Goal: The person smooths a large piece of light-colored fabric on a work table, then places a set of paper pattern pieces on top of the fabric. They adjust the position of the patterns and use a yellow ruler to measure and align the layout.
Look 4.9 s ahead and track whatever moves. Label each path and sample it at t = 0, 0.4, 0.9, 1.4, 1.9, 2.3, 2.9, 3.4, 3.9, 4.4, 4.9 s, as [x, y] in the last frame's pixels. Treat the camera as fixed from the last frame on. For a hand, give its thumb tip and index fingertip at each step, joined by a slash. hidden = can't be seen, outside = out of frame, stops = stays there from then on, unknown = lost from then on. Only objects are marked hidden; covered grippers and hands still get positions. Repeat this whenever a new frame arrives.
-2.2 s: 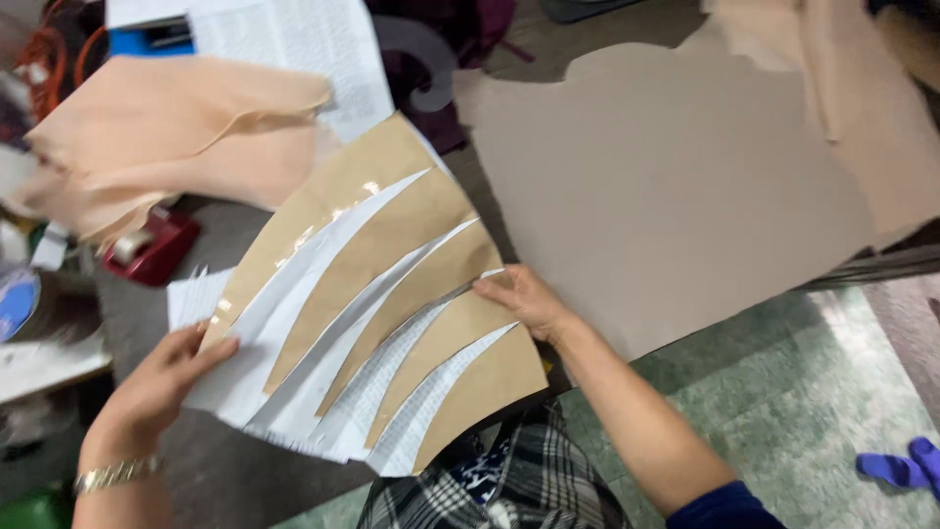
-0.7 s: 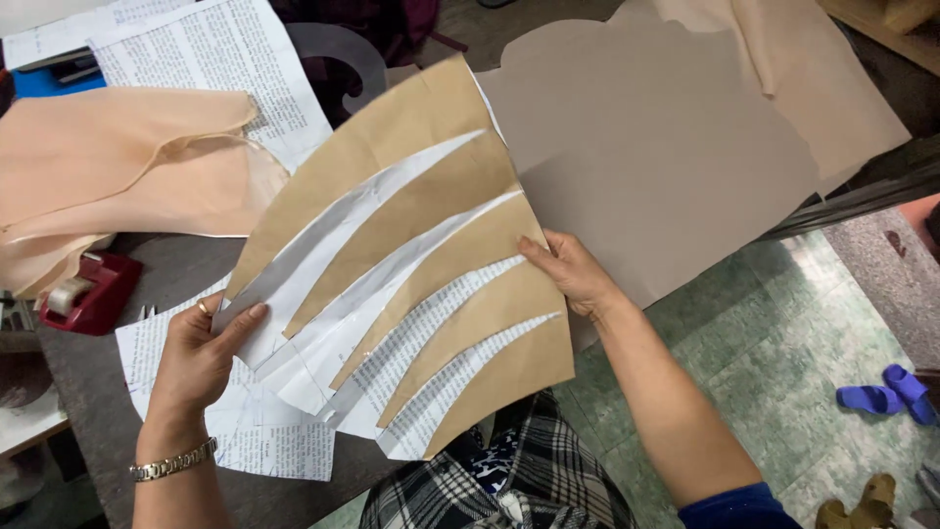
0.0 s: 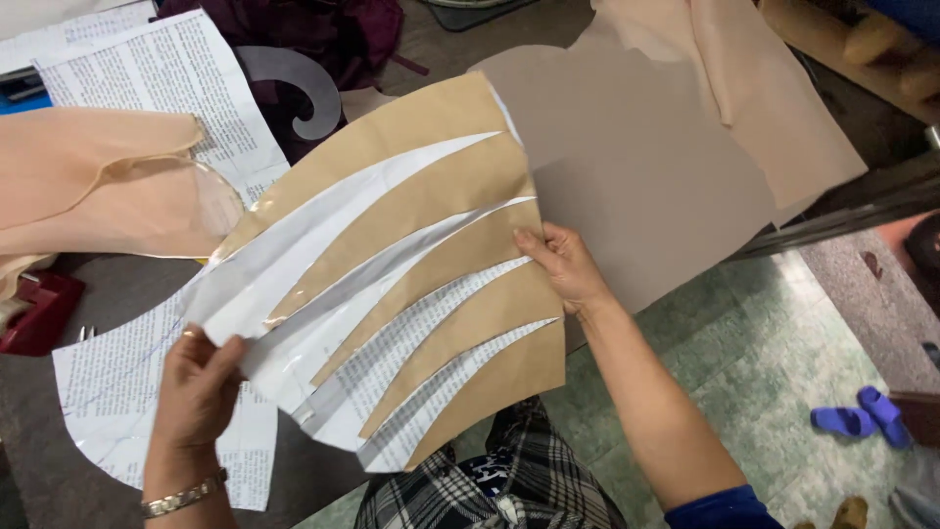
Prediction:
brown and white slashed paper pattern: [394, 272] [505, 221] [559, 218] [548, 217] stops
left hand: [242, 340]/[236, 312] [413, 275]/[378, 243] [472, 265]/[441, 235] [468, 256]/[440, 230] [469, 257]/[436, 230] [465, 256]/[433, 229] [452, 237]/[427, 207] stops
right hand: [520, 235]/[514, 245] [610, 188]/[610, 187] [640, 175]/[639, 175] [623, 170]/[618, 167] [619, 167]/[617, 169] [623, 167]/[621, 168] [629, 185]/[626, 186] stops

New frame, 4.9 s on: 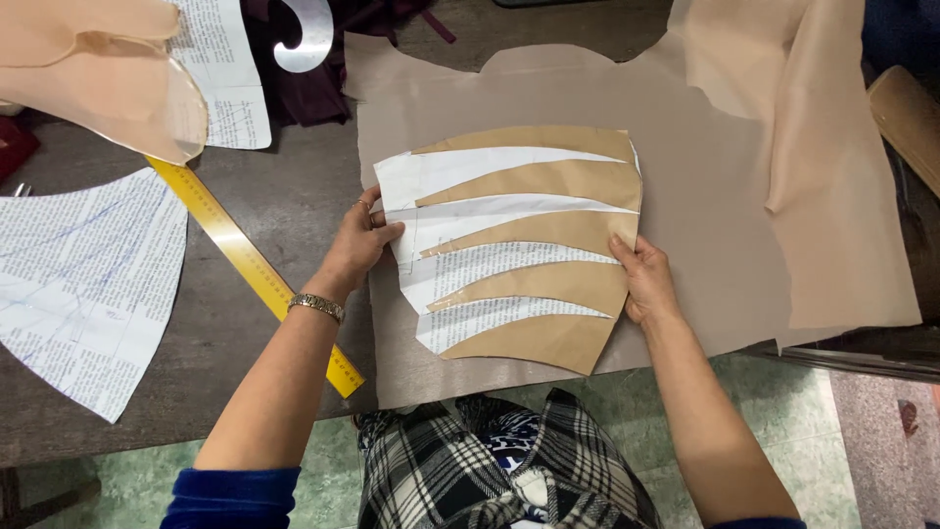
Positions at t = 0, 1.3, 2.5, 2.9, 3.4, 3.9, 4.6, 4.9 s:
left hand: [400, 226]/[389, 185] [399, 225]/[388, 185] [391, 214]/[383, 175] [391, 216]/[383, 176] [394, 216]/[384, 175] [393, 211]/[385, 180] [361, 230]/[357, 230] [367, 292]/[368, 305]
right hand: [607, 234]/[607, 232] [604, 232]/[604, 233] [596, 235]/[595, 234] [594, 238]/[593, 239] [593, 237]/[591, 239] [603, 251]/[608, 246] [607, 271]/[616, 261] [609, 275]/[619, 265]

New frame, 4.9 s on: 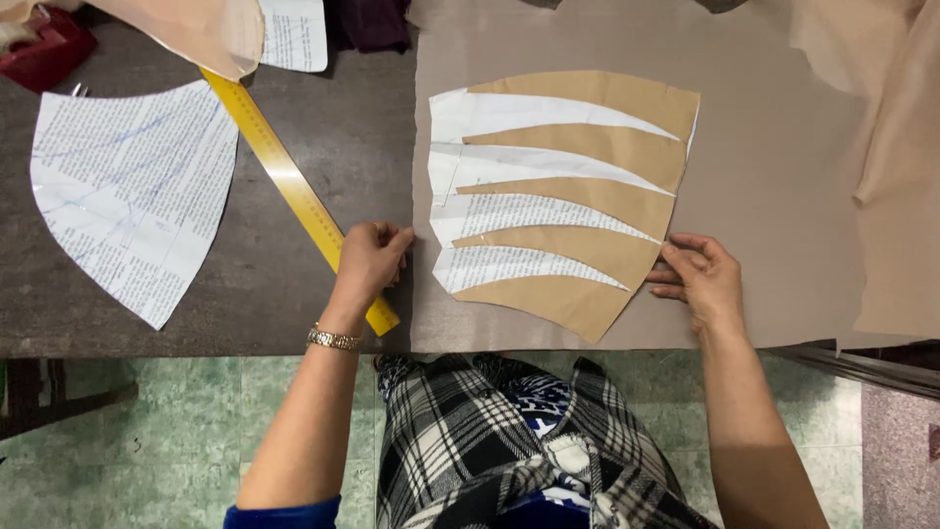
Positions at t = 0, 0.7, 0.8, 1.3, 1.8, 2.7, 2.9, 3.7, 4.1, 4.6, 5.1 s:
left hand: [410, 233]/[408, 247] [436, 255]/[429, 254] [437, 255]/[429, 253] [440, 258]/[433, 252] [423, 176]/[417, 180] [433, 141]/[428, 146] [433, 135]/[428, 137] [434, 128]/[428, 130] [414, 162]/[408, 171] [422, 251]/[419, 250] [433, 251]/[428, 247]

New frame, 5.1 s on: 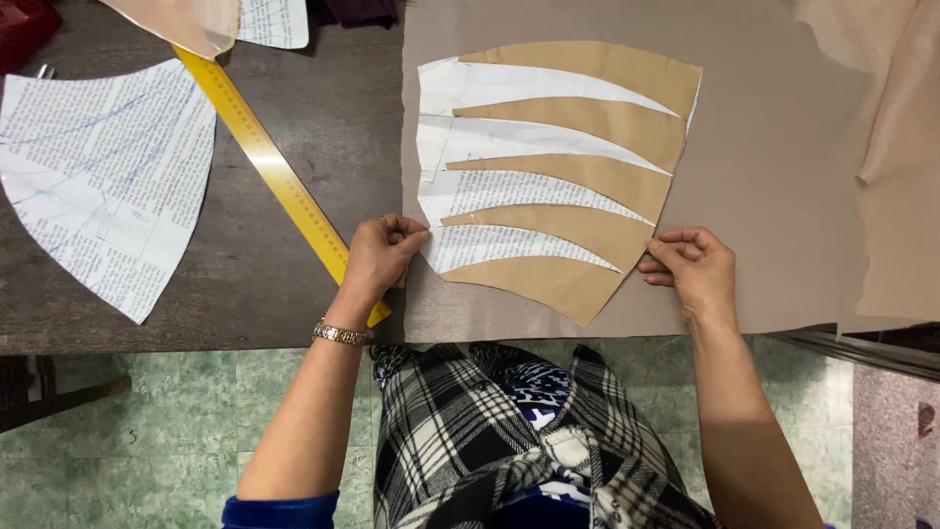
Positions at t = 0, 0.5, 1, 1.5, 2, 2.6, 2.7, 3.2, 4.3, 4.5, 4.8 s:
left hand: [426, 240]/[421, 236] [427, 239]/[422, 236] [393, 238]/[394, 237] [390, 248]/[389, 245] [399, 249]/[396, 248] [403, 254]/[399, 249] [403, 255]/[400, 250] [404, 254]/[400, 249] [549, 250]/[536, 194] stops
right hand: [652, 242]/[665, 237] [651, 243]/[665, 238] [654, 243]/[668, 238] [651, 243]/[666, 238] [650, 243]/[665, 238] [648, 244]/[664, 238] [647, 243]/[664, 238] [646, 244]/[663, 239] [544, 180]/[554, 133] stops

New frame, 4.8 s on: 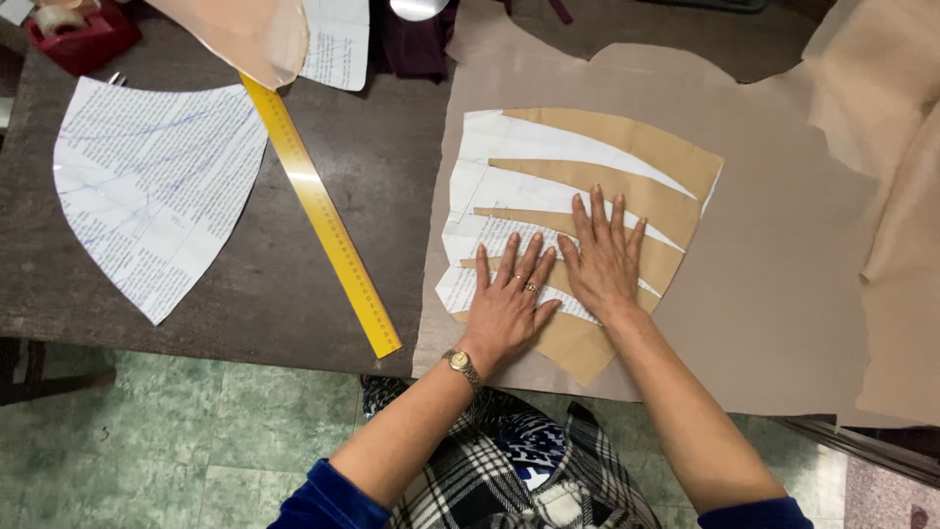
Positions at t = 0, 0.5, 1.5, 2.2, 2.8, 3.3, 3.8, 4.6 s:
brown and white slashed paper pattern: [574, 235] [573, 227] [562, 237] [570, 237] [557, 230] [554, 230] [555, 221] [559, 216]
left hand: [562, 304]/[555, 249] [563, 307]/[556, 250] [565, 306]/[555, 249] [469, 294]/[469, 266] [525, 378]/[488, 359] [562, 382]/[546, 376] [560, 379]/[545, 374] [576, 417]/[589, 390]
right hand: [558, 238]/[574, 199] [554, 240]/[576, 198] [675, 154]/[675, 140] [706, 127]/[701, 128] [648, 120]/[649, 108] [640, 120]/[637, 102] [629, 125]/[621, 107] [632, 124]/[625, 107]

